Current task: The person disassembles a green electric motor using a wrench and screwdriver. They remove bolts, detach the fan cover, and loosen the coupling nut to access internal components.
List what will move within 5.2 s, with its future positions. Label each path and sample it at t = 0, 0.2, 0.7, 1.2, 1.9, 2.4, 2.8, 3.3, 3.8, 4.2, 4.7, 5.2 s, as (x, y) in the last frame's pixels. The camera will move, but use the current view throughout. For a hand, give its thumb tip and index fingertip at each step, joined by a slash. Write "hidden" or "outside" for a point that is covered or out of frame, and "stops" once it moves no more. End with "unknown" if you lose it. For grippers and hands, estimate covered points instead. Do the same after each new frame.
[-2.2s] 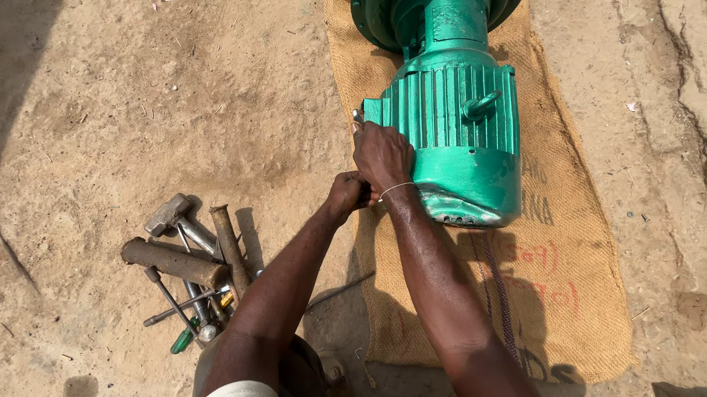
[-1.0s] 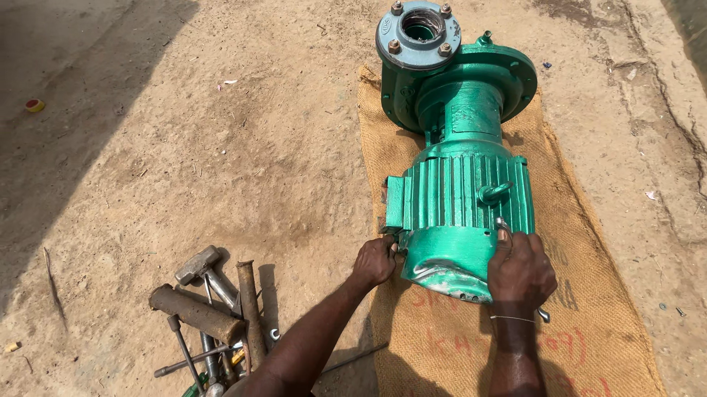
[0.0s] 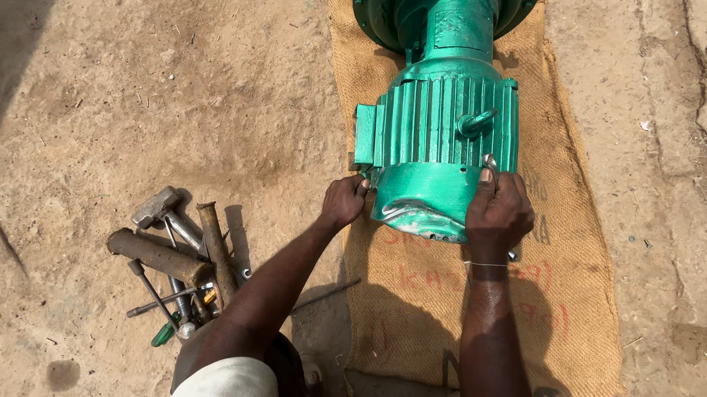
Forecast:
silver ring wrench: (494, 172) (492, 174) (490, 171) (492, 168) (491, 166) (491, 165) (493, 165) (493, 162) (494, 163) (495, 164) (499, 166) (447, 291)
small metal bolt: (368, 181) (365, 184) (362, 183) (361, 179) (361, 180) (361, 176) (362, 174) (361, 175) (361, 177) (364, 177) (365, 183) (380, 269)
left hand: (366, 180)/(362, 190) (365, 182)/(365, 193) (362, 182)/(356, 185) (364, 172)/(362, 190) (361, 169)/(355, 190) (362, 172)/(355, 188) (363, 167)/(358, 183) (361, 163)/(365, 192) (360, 163)/(361, 194) (364, 163)/(358, 194) (364, 175)/(367, 187) (380, 270)/(371, 277)
right hand: (487, 168)/(487, 185) (490, 171)/(487, 190) (485, 167)/(483, 183) (487, 164)/(482, 182) (486, 163)/(483, 181) (487, 163)/(485, 182) (487, 162)/(485, 185) (489, 161)/(486, 183) (488, 162)/(487, 183) (491, 163)/(489, 188) (494, 162)/(492, 187) (448, 262)/(434, 264)

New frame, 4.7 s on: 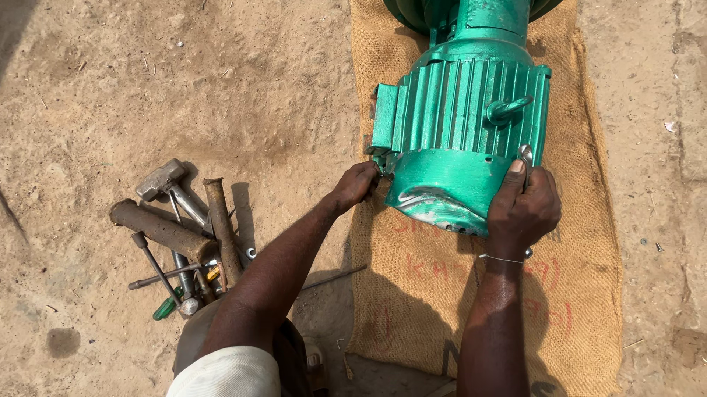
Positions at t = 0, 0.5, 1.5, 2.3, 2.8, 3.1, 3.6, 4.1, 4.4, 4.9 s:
green electric motor with pump: (470, 99) (470, 99) (470, 99) (470, 99) (464, 111) (482, 101) (488, 65) (482, 88) (487, 72) (467, 83)
silver ring wrench: (527, 164) (456, 286) (570, 321) (548, 330) stops
small metal bolt: (380, 171) (388, 259) hidden hidden hidden hidden hidden hidden hidden hidden
left hand: (380, 163)/(381, 176) (388, 261)/(378, 267) (420, 273)/(436, 248) (422, 242)/(433, 237) (365, 100)/(382, 113) (377, 78)/(401, 95) (368, 75)/(384, 97) (379, 82)/(386, 104) (366, 89)/(373, 109) (358, 102)/(367, 126)
right hand: (521, 160)/(515, 186) (458, 258)/(443, 259) (583, 291)/(571, 284) (528, 240)/(533, 222) (455, 132)/(530, 100) (462, 123)/(547, 102) (516, 115)/(561, 110) (507, 127)/(547, 123) (506, 122)/(537, 121) (502, 133)/(524, 135)

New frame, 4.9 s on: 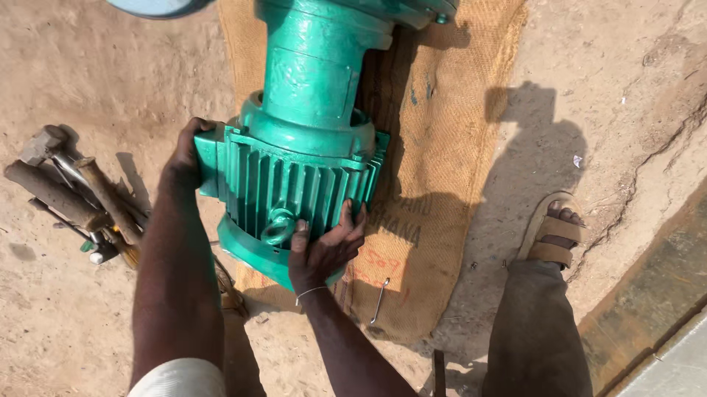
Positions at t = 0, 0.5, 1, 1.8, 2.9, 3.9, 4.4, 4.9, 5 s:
green electric motor with pump: (304, 138) (299, 122) (358, 122) (435, 129) (529, 117) (478, 211) (466, 257) (412, 293) (406, 289)
silver ring wrench: (380, 300) (380, 300) (380, 300) (380, 300) (380, 300) (380, 300) (380, 300) (363, 297) (365, 297)
left hand: (208, 116)/(231, 132) (212, 117)/(236, 120) (227, 120)/(246, 134) (383, 181)/(310, 154) (534, 215)/(514, 186) (431, 177)/(430, 160) (446, 157)/(429, 148) (427, 217)/(425, 166) (394, 235)/(390, 187)
right hand: (304, 220)/(351, 203) (352, 172)/(371, 152) (429, 147)/(425, 130) (484, 225)/(490, 192) (588, 153)/(584, 141) (522, 261)/(543, 245) (478, 295)/(495, 300) (365, 292)/(374, 291) (363, 292)/(373, 289)

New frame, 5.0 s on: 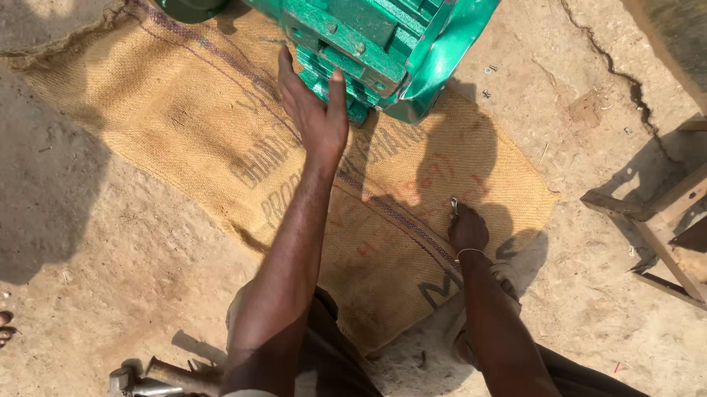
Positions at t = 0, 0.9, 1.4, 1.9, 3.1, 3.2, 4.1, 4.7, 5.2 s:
silver ring wrench: (455, 210) (375, 115) (377, 114) (379, 113) (427, 155) (407, 145) (385, 134) (391, 139) (396, 147)
left hand: (343, 65)/(284, 32) (376, 111)/(371, 100) (378, 111)/(369, 101) (380, 108)/(373, 99) (391, 153)/(394, 153) (391, 171)/(391, 171) (378, 112)/(371, 103) (377, 110)/(377, 109) (368, 117)/(372, 118)
right hand: (448, 208)/(453, 197) (373, 124)/(372, 115) (379, 133)/(378, 127) (378, 123)/(376, 113) (415, 155)/(411, 149) (396, 156)/(390, 152) (388, 136)/(390, 129) (397, 146)/(397, 147) (404, 159)/(405, 156)

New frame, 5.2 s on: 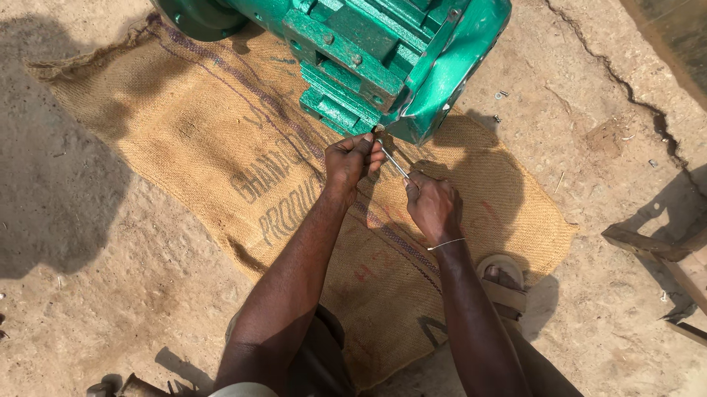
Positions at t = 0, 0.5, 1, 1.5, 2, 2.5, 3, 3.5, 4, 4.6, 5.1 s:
silver ring wrench: (398, 168) (390, 157) (392, 155) (405, 155) (399, 141) (385, 158) (402, 165) (365, 128) (400, 167) (365, 215) (380, 182)
left hand: (372, 138)/(376, 139) (382, 130)/(377, 126) (380, 131)/(379, 129) (379, 127)/(382, 131) (378, 125)/(382, 129) (379, 134)/(376, 130) (383, 128)/(380, 129) (377, 123)/(385, 126) (347, 164)/(347, 153) (356, 176)/(336, 156) (384, 138)/(382, 127)
right hand: (407, 182)/(410, 179) (391, 164)/(395, 154) (394, 161)/(395, 167) (417, 165)/(416, 164) (416, 148)/(418, 149) (384, 173)/(389, 158) (408, 178)/(409, 162) (307, 95)/(307, 87) (371, 187)/(373, 173) (377, 239)/(366, 227) (384, 200)/(381, 194)

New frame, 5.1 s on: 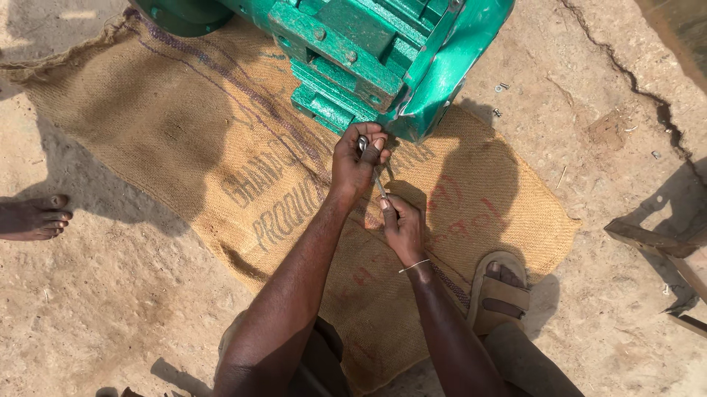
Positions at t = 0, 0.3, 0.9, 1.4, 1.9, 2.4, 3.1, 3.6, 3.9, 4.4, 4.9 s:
silver ring wrench: (378, 182) (388, 165) (398, 167) (282, 93) (381, 159) (399, 182) (389, 162) (389, 160) (391, 166) (312, 98) (362, 146)
left hand: (381, 137)/(379, 125) (377, 137)/(374, 128) (376, 127)/(373, 126) (276, 122)/(283, 125) (362, 142)/(358, 129) (376, 135)/(389, 141) (378, 129)/(375, 123) (371, 128)/(371, 127) (374, 128)/(374, 129) (308, 124)/(317, 123) (321, 127)/(323, 118)
right hand: (382, 201)/(378, 194) (392, 178)/(393, 170) (406, 179)/(410, 172) (278, 118)/(283, 77) (371, 189)/(365, 177) (412, 200)/(415, 184) (390, 173)/(393, 165) (390, 167)/(394, 161) (395, 180)/(398, 175) (323, 118)/(329, 95) (335, 164)/(337, 150)

